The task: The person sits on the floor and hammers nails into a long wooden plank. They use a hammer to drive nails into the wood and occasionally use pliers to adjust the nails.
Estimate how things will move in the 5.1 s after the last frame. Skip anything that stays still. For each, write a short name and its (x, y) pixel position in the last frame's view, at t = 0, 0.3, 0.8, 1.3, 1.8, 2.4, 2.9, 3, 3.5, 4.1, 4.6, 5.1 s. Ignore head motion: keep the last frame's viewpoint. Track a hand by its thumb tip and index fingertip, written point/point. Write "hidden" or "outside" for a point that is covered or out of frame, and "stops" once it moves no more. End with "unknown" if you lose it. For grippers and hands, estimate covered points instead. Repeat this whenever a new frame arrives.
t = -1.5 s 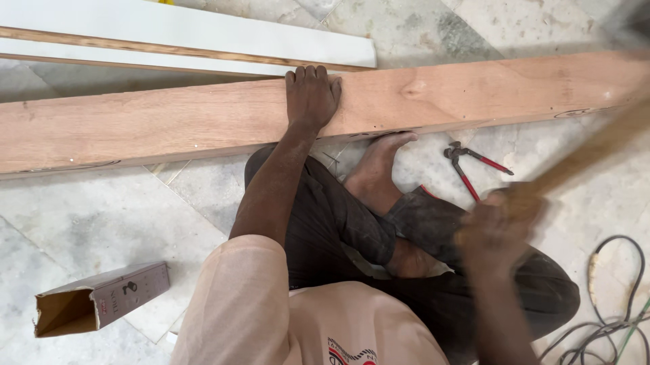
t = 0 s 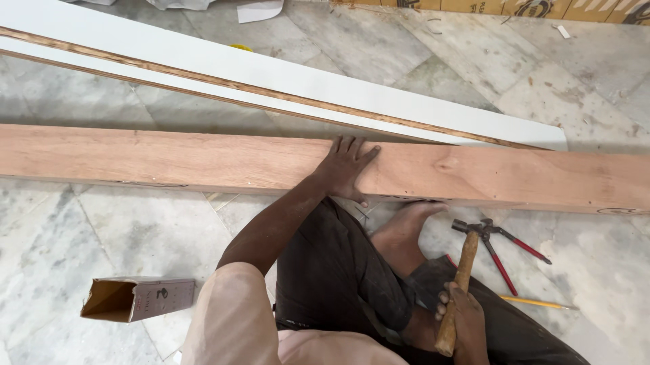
long plywood plank assembly: (320, 165) (311, 164) (313, 173) (312, 152) (361, 166) (353, 155) (350, 158) (352, 155) (351, 141) stops
wooden-handled hammer: (462, 279) (456, 272) (456, 266) (459, 264) (457, 274) (458, 263) (453, 264) (452, 263) (472, 203) (441, 174) (438, 177) (458, 167)
left hand: (364, 208)/(376, 147) (357, 198)/(376, 146) (366, 180)/(378, 159) (354, 182)/(371, 136) (356, 172)/(371, 136) (387, 169)/(369, 150) (345, 177)/(350, 180) (340, 178)/(346, 181) (348, 154)/(348, 158) (352, 158)/(345, 156) (352, 157)/(347, 155) (354, 157)/(350, 155)
right hand: (453, 285)/(445, 287) (449, 277)/(440, 280) (441, 256)/(431, 260) (450, 266)/(442, 267) (443, 280)/(438, 281) (441, 276)/(440, 272) (436, 276)/(436, 271) (436, 277)/(436, 270) (445, 212)/(451, 208) (425, 199)/(438, 189) (432, 201)/(438, 200) (442, 197)/(452, 196)

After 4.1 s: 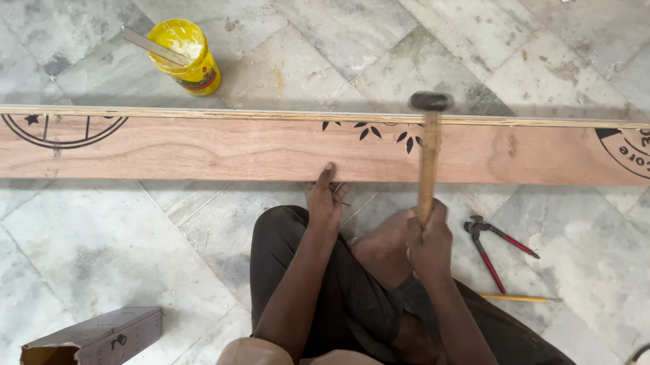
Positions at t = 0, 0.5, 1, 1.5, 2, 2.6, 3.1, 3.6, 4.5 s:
wooden-handled hammer: (428, 182) (425, 186) (446, 175) (424, 191) (434, 183) (431, 183) (440, 170) (443, 160) (430, 171)
right hand: (411, 212)/(426, 200) (418, 214)/(426, 210) (430, 210)/(441, 207) (421, 207)/(432, 205) (431, 203)/(445, 204) (426, 203)/(442, 203) (438, 193)/(450, 198) (435, 188)/(448, 191) (426, 195)/(440, 196)

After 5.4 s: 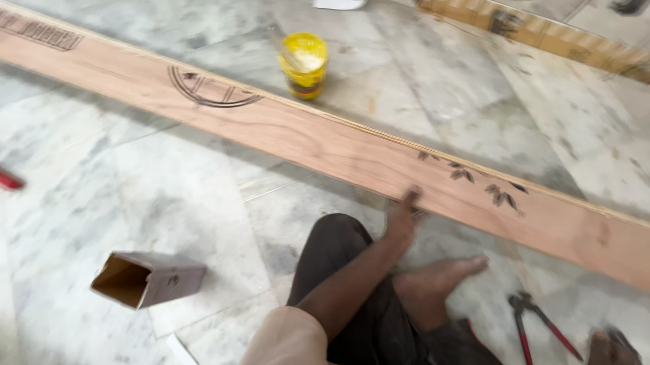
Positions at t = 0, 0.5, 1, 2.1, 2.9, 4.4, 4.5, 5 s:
long plywood plank assembly: (376, 164) (373, 181) (367, 160) (377, 196) (340, 201) (441, 196) (430, 192) (374, 185)
wooden-handled hammer: (625, 345) (592, 336) (564, 328) stops
left hand: (416, 192)/(409, 187) (432, 233)/(437, 215) (218, 120)/(230, 115) (342, 195)/(353, 193) (329, 209)/(346, 210) (338, 212)/(361, 208) (344, 212)/(366, 214) (326, 237)/(331, 237)
right hand: (541, 280)/(516, 281) (511, 235)/(495, 226) (534, 216)/(524, 210) (402, 152)/(409, 154) (349, 172)/(363, 179) (341, 153)/(358, 171) (361, 150)/(379, 170) (382, 154)/(401, 175)

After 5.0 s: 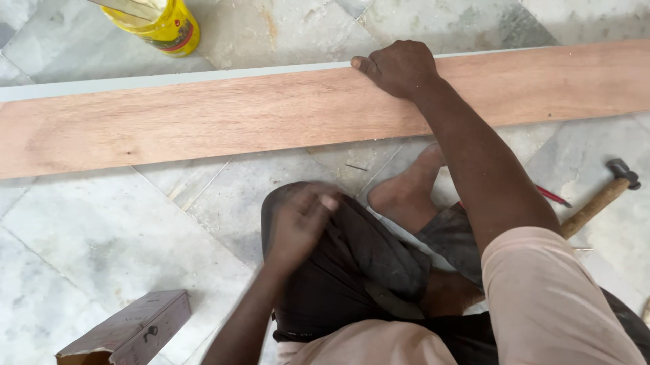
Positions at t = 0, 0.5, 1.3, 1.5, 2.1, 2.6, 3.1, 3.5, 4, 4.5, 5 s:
long plywood plank assembly: (355, 104) (366, 121) (342, 122) (305, 114) (382, 111) (408, 106) (408, 115) (407, 113) (433, 115) (431, 118) (387, 126)
left hand: (331, 201)/(333, 193) (282, 83)/(257, 107) (281, 107)/(262, 84) (11, 126)/outside (45, 167)/(59, 148) (16, 191)/(32, 169) (63, 174)/(72, 145) (120, 204)/(113, 168) (118, 208)/(104, 172) (125, 211)/(111, 175) (65, 206)/(66, 166)
right hand: (353, 61)/(384, 78) (410, 77)/(430, 88) (343, 83)/(362, 89) (379, 66)/(395, 71) (444, 57)/(459, 70) (436, 55)/(451, 73) (421, 79)/(432, 63) (438, 159)/(451, 147) (469, 138)/(476, 142) (470, 152)/(461, 158) (401, 80)/(418, 93)

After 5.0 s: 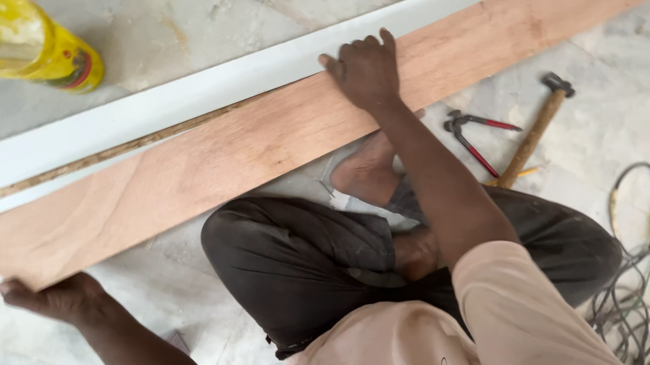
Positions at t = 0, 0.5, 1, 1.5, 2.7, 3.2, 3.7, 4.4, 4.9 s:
long plywood plank assembly: (325, 112) (321, 105) (345, 108) (366, 94) (372, 87) (368, 87) (373, 78) (356, 98) (356, 98)
small metal nail: hidden hidden hidden hidden (487, 92) hidden hidden hidden (431, 86)
left hand: (11, 291)/(5, 248) (19, 242)/outside (314, 86)/(289, 97) (292, 79)/(275, 97) (290, 81)/(274, 92) (289, 81)/(273, 88) (293, 82)/(277, 87) (399, 67)/(406, 51) (420, 92)/(421, 85)
right hand: (325, 59)/(348, 67) (322, 53)/(345, 68) (349, 63)/(354, 58) (400, 145)/(402, 139) (489, 100)/(487, 91) (469, 52)/(471, 41) (415, 13)/(420, 15) (417, 28)/(424, 28) (431, 86)/(438, 81)

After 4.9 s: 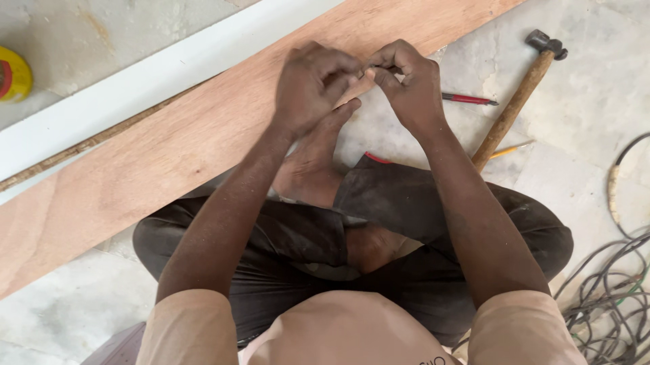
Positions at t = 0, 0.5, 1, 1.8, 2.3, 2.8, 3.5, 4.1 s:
wooden-handled hammer: (515, 106) (515, 106) (528, 94) (474, 140) (443, 140) (430, 145) (421, 153) (409, 157)
small metal nail: (368, 69) (357, 76) (358, 76) (361, 77) (364, 77) (365, 78) stops
left hand: (354, 78)/(354, 70) (357, 82)/(356, 80) (357, 85)/(358, 81) (357, 85)/(359, 80) (362, 84)/(361, 80) (364, 84)/(363, 80) (362, 85)/(363, 79) (361, 88)/(363, 84)
right hand: (370, 68)/(377, 61) (429, 68)/(437, 55) (509, 108)/(512, 115) (441, 203)/(458, 173) (422, 223)/(449, 183) (417, 229)/(443, 188) (414, 236)/(442, 196) (410, 230)/(435, 189)

